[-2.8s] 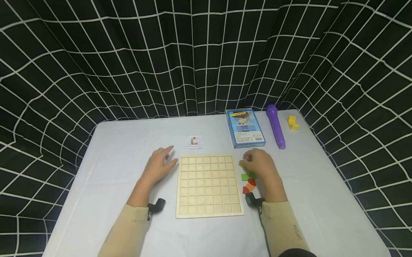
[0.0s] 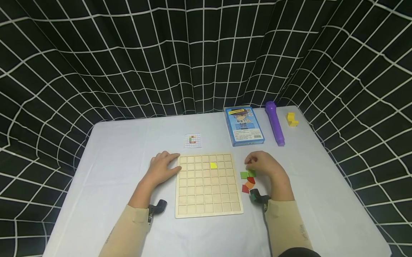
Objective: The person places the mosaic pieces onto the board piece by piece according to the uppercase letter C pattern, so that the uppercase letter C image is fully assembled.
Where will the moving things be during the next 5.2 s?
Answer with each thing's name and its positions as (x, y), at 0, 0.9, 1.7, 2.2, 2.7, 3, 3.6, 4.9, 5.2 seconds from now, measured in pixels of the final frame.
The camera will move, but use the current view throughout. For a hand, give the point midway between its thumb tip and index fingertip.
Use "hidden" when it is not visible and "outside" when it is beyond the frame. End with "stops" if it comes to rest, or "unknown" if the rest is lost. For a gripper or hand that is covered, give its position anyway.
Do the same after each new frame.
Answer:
red square tile: (249, 161) (249, 161) (249, 159) (246, 153) (219, 157) (209, 163) (206, 165) stops
yellow quarter-circle tile: hidden (246, 166) (246, 166) (246, 166) (246, 166) (246, 166) (246, 166) (244, 159) (237, 154)
right hand: (251, 166) (254, 168) (255, 162) (249, 155) (225, 158) (216, 164) (213, 166) (247, 163) (240, 155)

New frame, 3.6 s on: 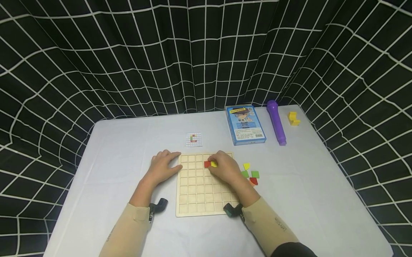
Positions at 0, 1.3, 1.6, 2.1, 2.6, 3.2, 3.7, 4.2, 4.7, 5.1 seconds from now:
yellow quarter-circle tile: (247, 166) (245, 159) (238, 153) (229, 151) (208, 154) (199, 163) stops
right hand: (214, 165) (248, 162) (241, 155) (237, 152) (214, 154) (205, 163) (206, 166) (216, 160) (244, 173) (250, 178)

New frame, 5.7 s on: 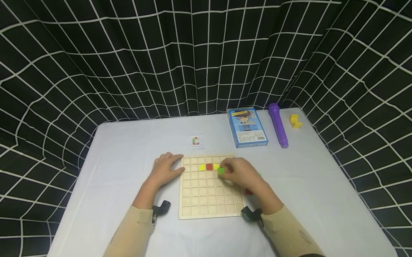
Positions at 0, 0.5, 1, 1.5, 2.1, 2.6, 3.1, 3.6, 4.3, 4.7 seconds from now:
green square tile: (221, 171) (204, 176) stops
green square tile: (258, 176) (258, 176) (258, 176) (258, 176) (258, 176) (256, 173) (233, 172) (207, 184) (202, 183) (202, 182)
right hand: (225, 172) (207, 177) (207, 178) (225, 177) (261, 177) (261, 175) (237, 173) (211, 185) (207, 185) (210, 187)

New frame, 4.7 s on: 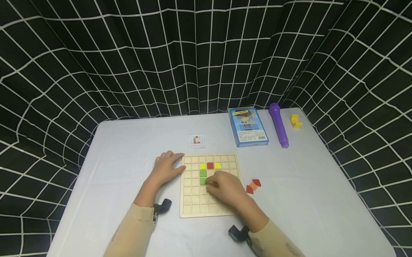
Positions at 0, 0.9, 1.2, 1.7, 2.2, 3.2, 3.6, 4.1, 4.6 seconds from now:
red quarter-circle tile: (249, 190) (249, 190) (249, 190) (249, 189) (248, 188) (218, 188) (205, 191) stops
right hand: (211, 186) (258, 183) (260, 184) (252, 191) (257, 192) (223, 191) (211, 192) (208, 192) (243, 184)

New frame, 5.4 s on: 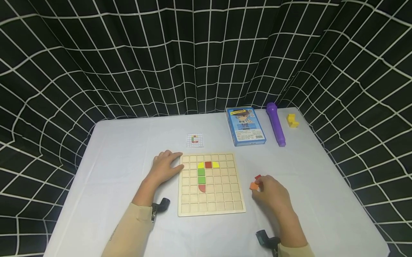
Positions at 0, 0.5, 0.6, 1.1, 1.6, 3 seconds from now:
orange square tile: (254, 186) (230, 183) (224, 185) (211, 188) stops
red quarter-circle tile: (257, 177) (257, 177) (257, 177) (257, 177) (257, 177) (231, 179)
right hand: (261, 189) (234, 185) (229, 187) (217, 190) (218, 187) (233, 181)

